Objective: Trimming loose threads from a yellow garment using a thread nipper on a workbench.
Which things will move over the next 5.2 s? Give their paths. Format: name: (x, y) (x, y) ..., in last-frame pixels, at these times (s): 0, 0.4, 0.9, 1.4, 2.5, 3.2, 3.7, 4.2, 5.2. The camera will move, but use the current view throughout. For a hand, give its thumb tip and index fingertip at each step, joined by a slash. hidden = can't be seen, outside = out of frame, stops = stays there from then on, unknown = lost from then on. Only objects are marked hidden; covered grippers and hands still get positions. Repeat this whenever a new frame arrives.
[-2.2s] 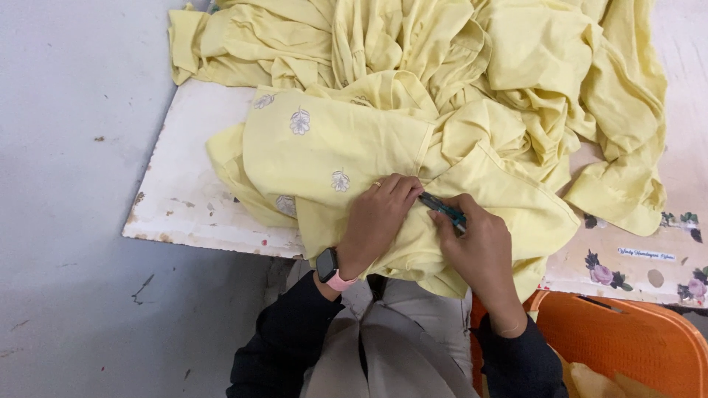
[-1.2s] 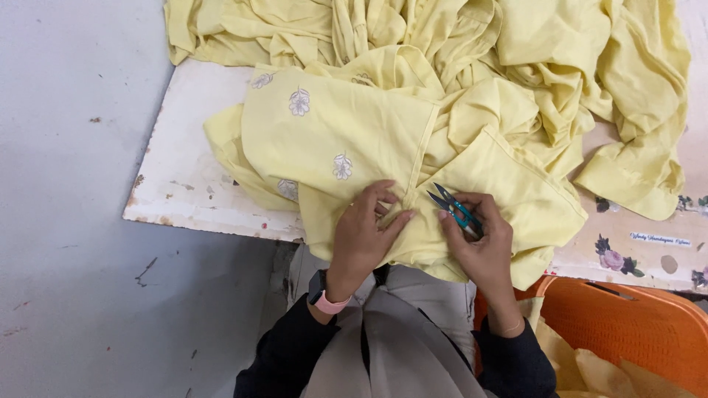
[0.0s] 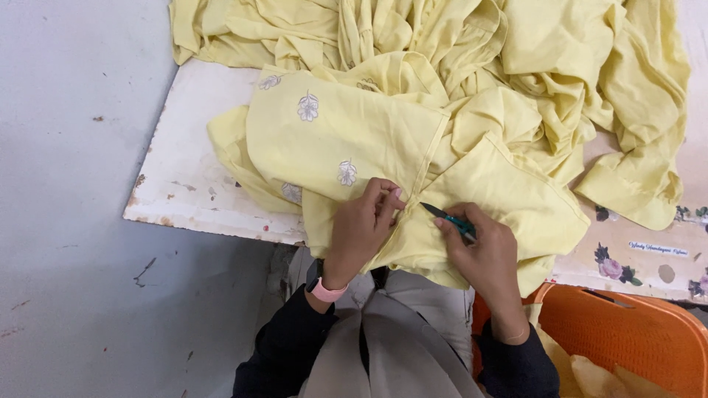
teal thread nipper: (450, 219) (453, 220) (448, 220) (575, 206) (500, 229) (494, 242) (484, 240) (477, 245) (502, 274)
yellow shirt with embroidered flowers: (396, 166) (397, 165) (401, 167) (420, 176) (417, 173) (412, 174) stops
left hand: (397, 193)/(395, 192) (411, 170)/(409, 160) (412, 158)/(448, 138) (467, 179)/(460, 161) (497, 240)/(465, 217) (441, 218)/(430, 215) (437, 228)/(443, 209) (429, 236)/(436, 207) (466, 278)/(477, 232)
right hand: (440, 222)/(446, 216) (436, 222)/(445, 215) (430, 226)/(446, 213) (574, 219)/(568, 192) (493, 228)/(510, 219) (480, 239)/(498, 226) (485, 239)/(493, 234) (482, 243)/(486, 237) (480, 263)/(479, 257)

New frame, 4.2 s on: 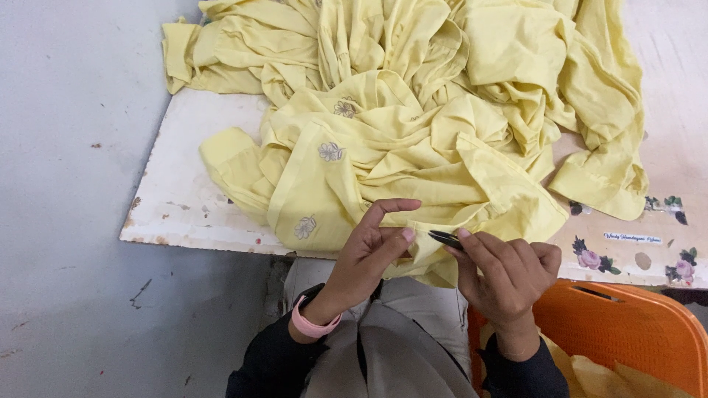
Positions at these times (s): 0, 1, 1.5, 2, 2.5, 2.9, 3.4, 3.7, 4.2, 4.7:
teal thread nipper: (450, 240) (476, 266) (658, 220) (577, 205) (611, 243) (496, 252) (537, 247) (587, 216) (439, 105) (435, 100)
yellow shirt with embroidered flowers: (387, 179) (385, 179) (399, 194) (398, 192) (395, 186) (400, 181) (395, 185) (405, 192) (402, 186) (392, 172)
left hand: (407, 236)/(414, 210) (440, 270)/(447, 227) (368, 191)/(362, 178) (325, 166)/(319, 140) (473, 220)/(458, 198) (473, 238)/(434, 230) (471, 243)/(428, 237) (403, 187)/(354, 176) (432, 129)/(412, 100) (391, 85)/(384, 81)
right hand: (455, 238)/(457, 232) (457, 258)/(454, 253) (616, 200)/(612, 222) (551, 184)/(556, 190) (588, 217)/(592, 231) (482, 239)/(471, 218) (471, 250)/(488, 206) (544, 192)/(551, 197) (423, 113)/(420, 81) (411, 100)/(420, 77)

